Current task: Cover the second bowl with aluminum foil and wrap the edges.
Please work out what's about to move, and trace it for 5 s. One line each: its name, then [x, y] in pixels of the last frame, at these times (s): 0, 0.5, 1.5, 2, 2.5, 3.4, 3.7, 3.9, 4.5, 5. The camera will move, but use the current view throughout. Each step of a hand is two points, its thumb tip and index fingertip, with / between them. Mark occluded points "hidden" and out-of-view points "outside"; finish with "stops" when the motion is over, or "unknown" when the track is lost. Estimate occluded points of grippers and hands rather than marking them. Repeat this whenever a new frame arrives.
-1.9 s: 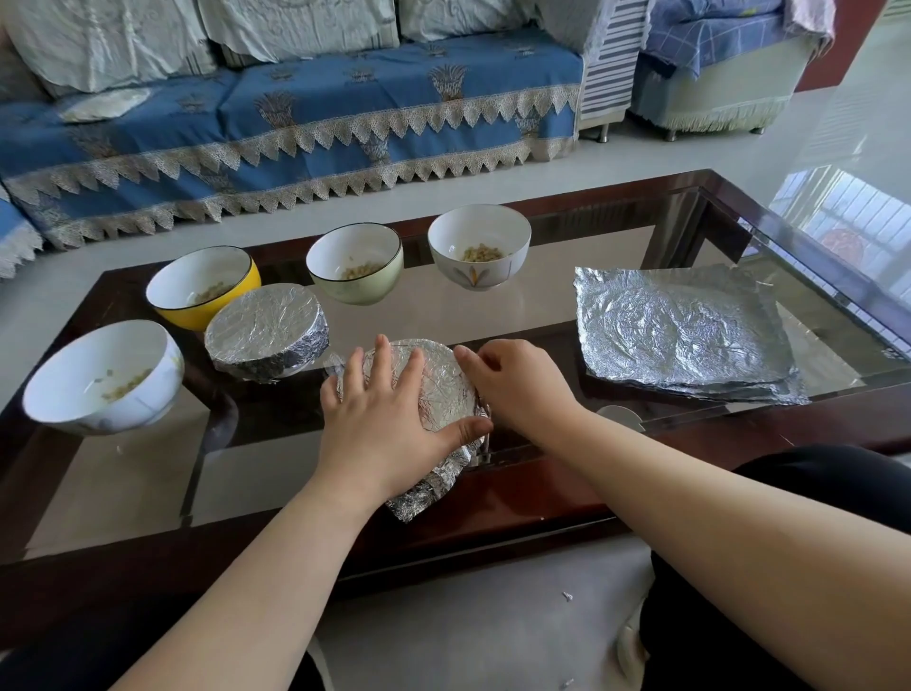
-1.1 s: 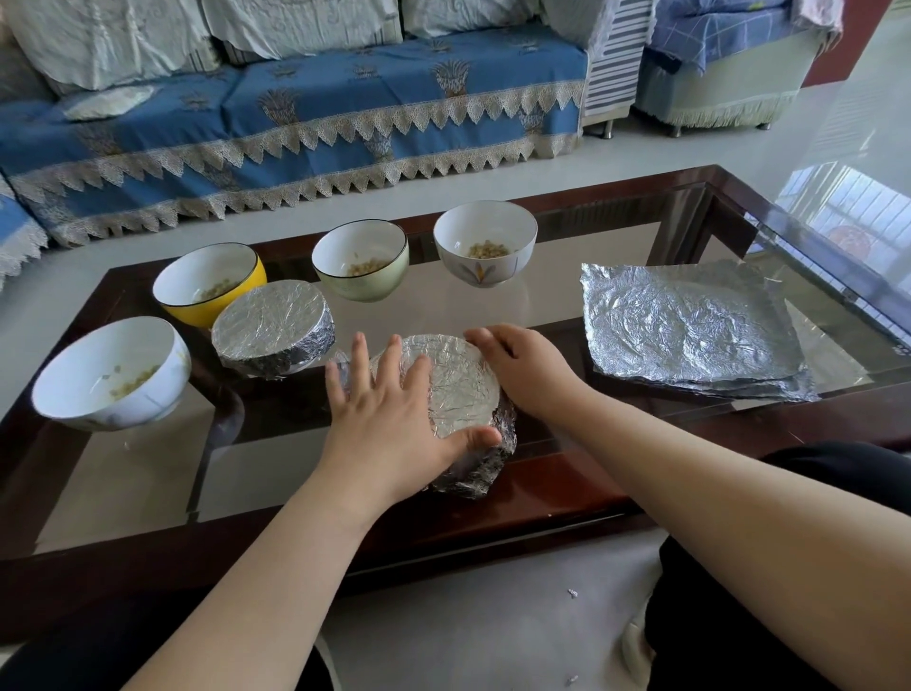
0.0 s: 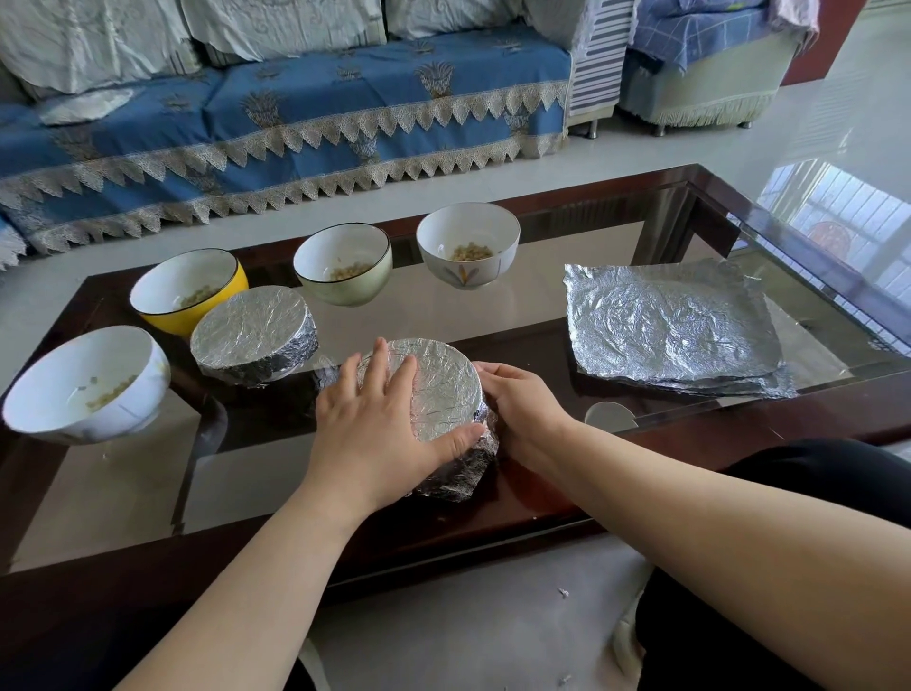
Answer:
left hand: [479, 423]/[413, 347] [477, 419]/[407, 349] [462, 427]/[409, 336] [464, 428]/[419, 341] [470, 427]/[423, 342] [470, 421]/[419, 342] [472, 397]/[404, 341] stops
right hand: [458, 375]/[454, 376] [488, 363]/[462, 369] [466, 349]/[452, 350] [463, 361]/[468, 379] [460, 362]/[448, 358] [464, 354]/[465, 350] [488, 342]/[467, 364] [469, 361]/[464, 361] [472, 361]/[465, 379] [468, 360]/[473, 387]

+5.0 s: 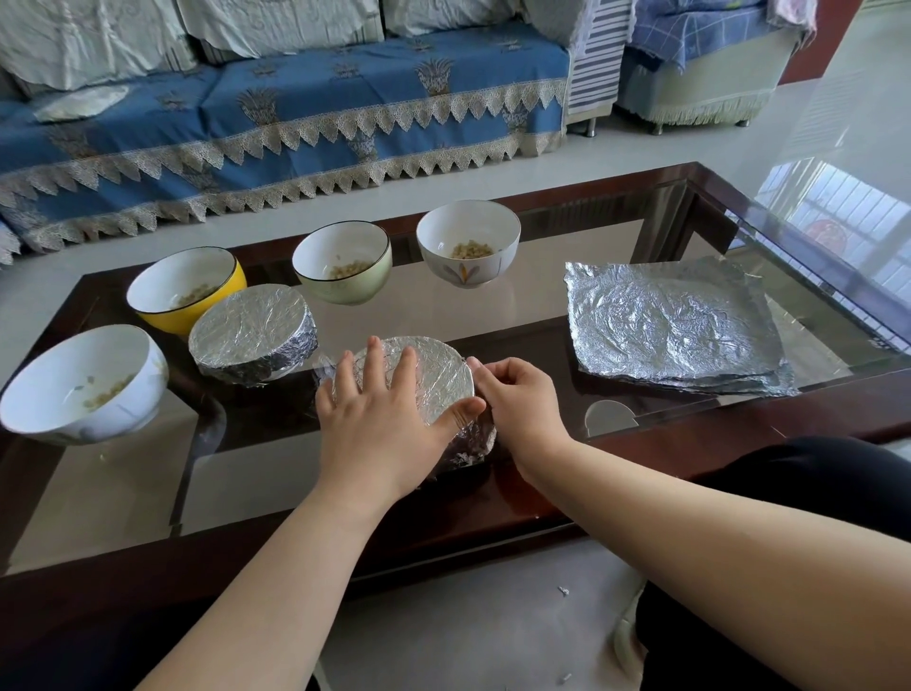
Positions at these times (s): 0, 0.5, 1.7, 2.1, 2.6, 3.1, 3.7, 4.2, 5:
right hand: [470, 359]/[475, 386] [471, 353]/[500, 401] [481, 364]/[464, 369] [477, 360]/[469, 374] [468, 362]/[461, 366] [485, 361]/[468, 380] [493, 358]/[452, 388] [484, 376]/[454, 406] [490, 352]/[446, 395]

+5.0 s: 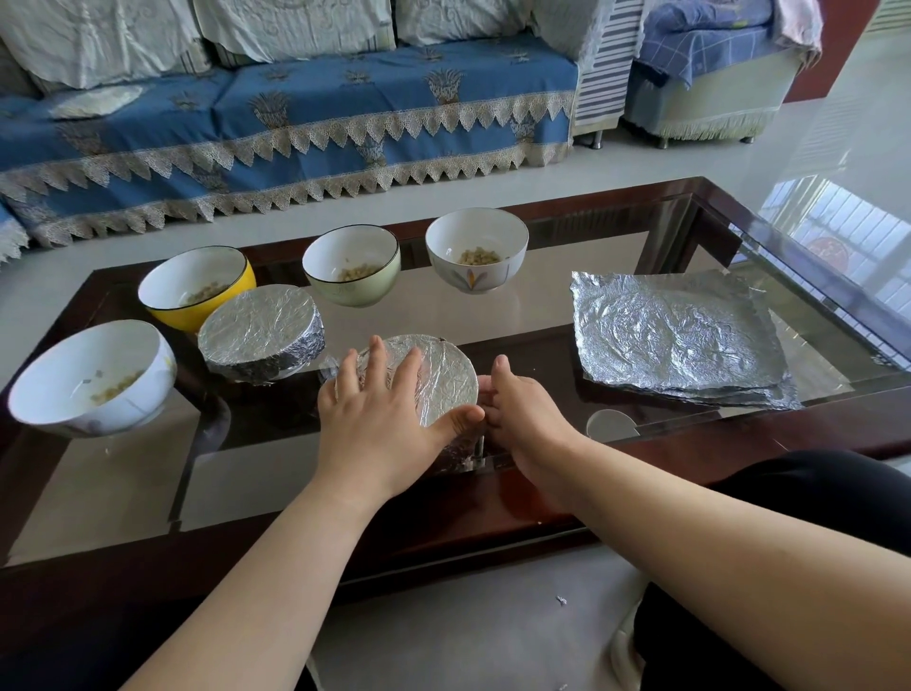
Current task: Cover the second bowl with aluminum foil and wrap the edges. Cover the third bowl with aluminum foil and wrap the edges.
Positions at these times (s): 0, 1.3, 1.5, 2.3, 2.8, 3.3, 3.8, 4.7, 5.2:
large white bowl with food: [93, 378] [93, 378] [93, 378] [93, 378] [93, 378] [93, 378] [93, 378] [93, 378] [72, 385]
left hand: [475, 407]/[414, 342] [466, 453]/[401, 343] [471, 458]/[399, 346] [474, 450]/[414, 346] [481, 432]/[401, 343] [488, 426]/[386, 341] [482, 425]/[390, 339] [322, 320]/[333, 328] [114, 382]/[117, 395]
right hand: [496, 358]/[452, 398] [489, 378]/[466, 376] [488, 379]/[463, 376] [458, 389]/[455, 378] [490, 370]/[484, 366] [499, 378]/[478, 372] [473, 380]/[473, 380] [474, 341]/[459, 384] [454, 379]/[444, 391]

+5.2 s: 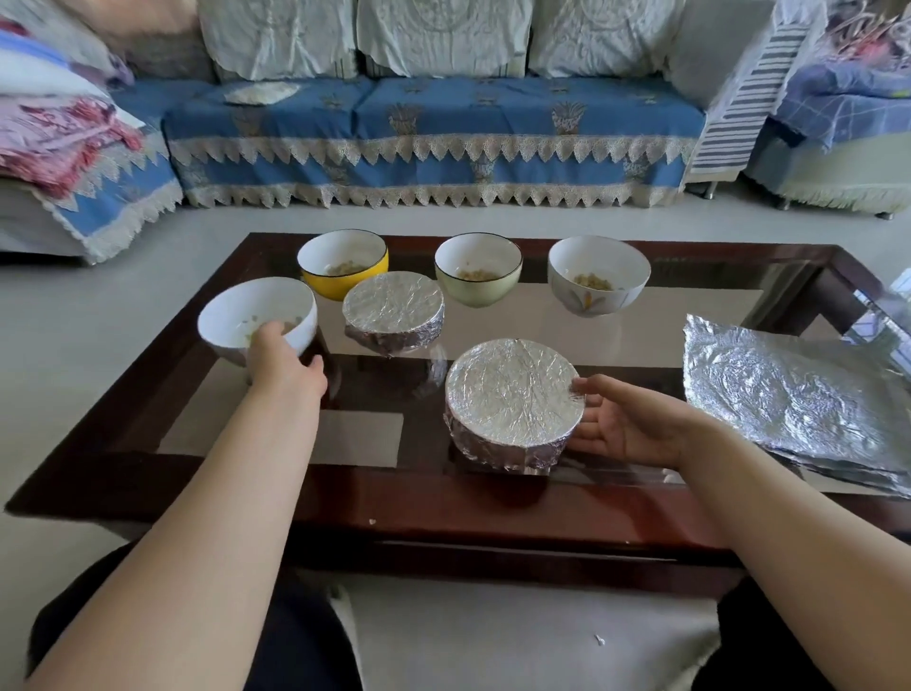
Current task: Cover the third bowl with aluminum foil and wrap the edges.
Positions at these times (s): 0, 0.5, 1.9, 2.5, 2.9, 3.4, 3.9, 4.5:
foil-covered bowl: [514, 402] [443, 402] [259, 345] stops
large white bowl with food: [258, 321] [228, 321] [444, 342] [573, 392] [556, 399] [553, 398] hidden hidden
aluminum foil sheet: [800, 396] [800, 396] [800, 396] [795, 391] [779, 385] [790, 369] [576, 328] [549, 382]
left hand: [285, 325]/[277, 337] [263, 324]/[274, 343] [411, 372]/[425, 356] [515, 402]/[532, 395] [492, 397]/[519, 394] [486, 319]/[493, 315] [525, 355]/[512, 334] [498, 360]/[448, 333]
right hand: [569, 388]/[552, 397] [492, 394]/[484, 405] [533, 373]/[512, 386] [656, 380]/[727, 355] [698, 387]/[707, 365] [707, 339]/[709, 332] [529, 419]/[533, 406] [606, 384]/[644, 338]

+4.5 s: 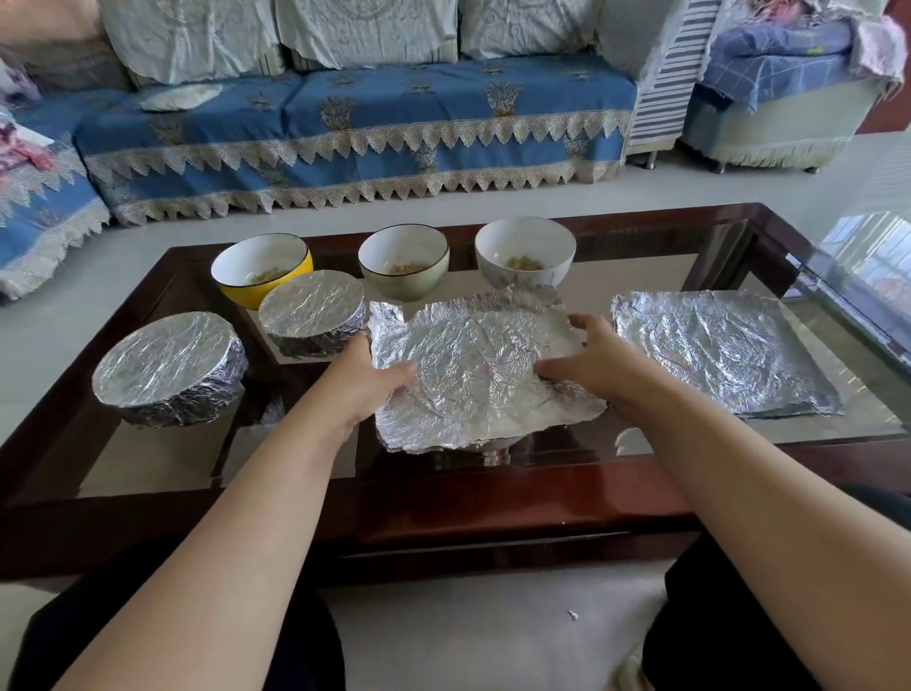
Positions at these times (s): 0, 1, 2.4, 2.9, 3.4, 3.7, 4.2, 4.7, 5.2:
aluminum foil sheet: [481, 370] [485, 376] [483, 378] [483, 381] [471, 387] [476, 385] [479, 375] [475, 386] [476, 392]
left hand: [421, 354]/[373, 332] [533, 418]/[481, 321] [530, 424]/[486, 333] [532, 426]/[490, 332] [498, 428]/[475, 337] [495, 429]/[462, 335] [490, 447]/[465, 340] [485, 456]/[421, 330] [451, 354]/[448, 312]
right hand: [532, 366]/[570, 315] [497, 356]/[483, 311] [485, 348]/[468, 314] [480, 355]/[477, 315] [475, 390]/[474, 341] [490, 424]/[486, 325] [491, 441]/[499, 344] [492, 460]/[497, 333] [500, 457]/[494, 339]

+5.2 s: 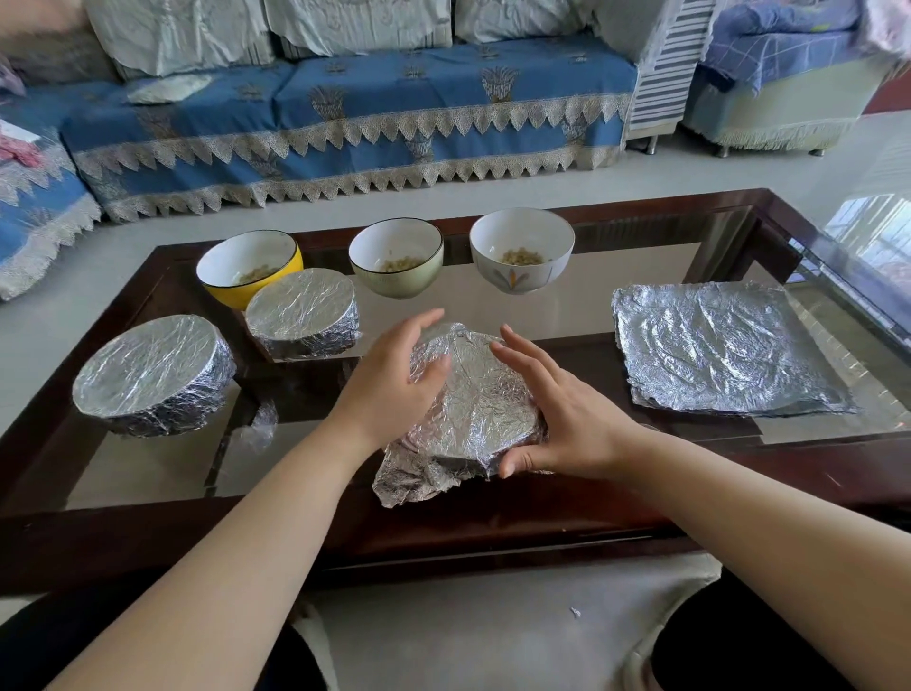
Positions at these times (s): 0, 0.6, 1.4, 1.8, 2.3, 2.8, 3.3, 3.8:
left hand: [445, 356]/[442, 312] [523, 401]/[496, 337] [533, 415]/[502, 343] [532, 413]/[503, 345] [529, 415]/[503, 345] [531, 407]/[500, 342] [525, 412]/[504, 344] [525, 414]/[504, 345]
right hand: [497, 466]/[490, 339] [513, 365]/[523, 323] [507, 359]/[498, 363] [513, 364]/[504, 361] [521, 364]/[516, 368] [515, 360]/[505, 372] [523, 369]/[514, 382] [510, 367]/[510, 386]

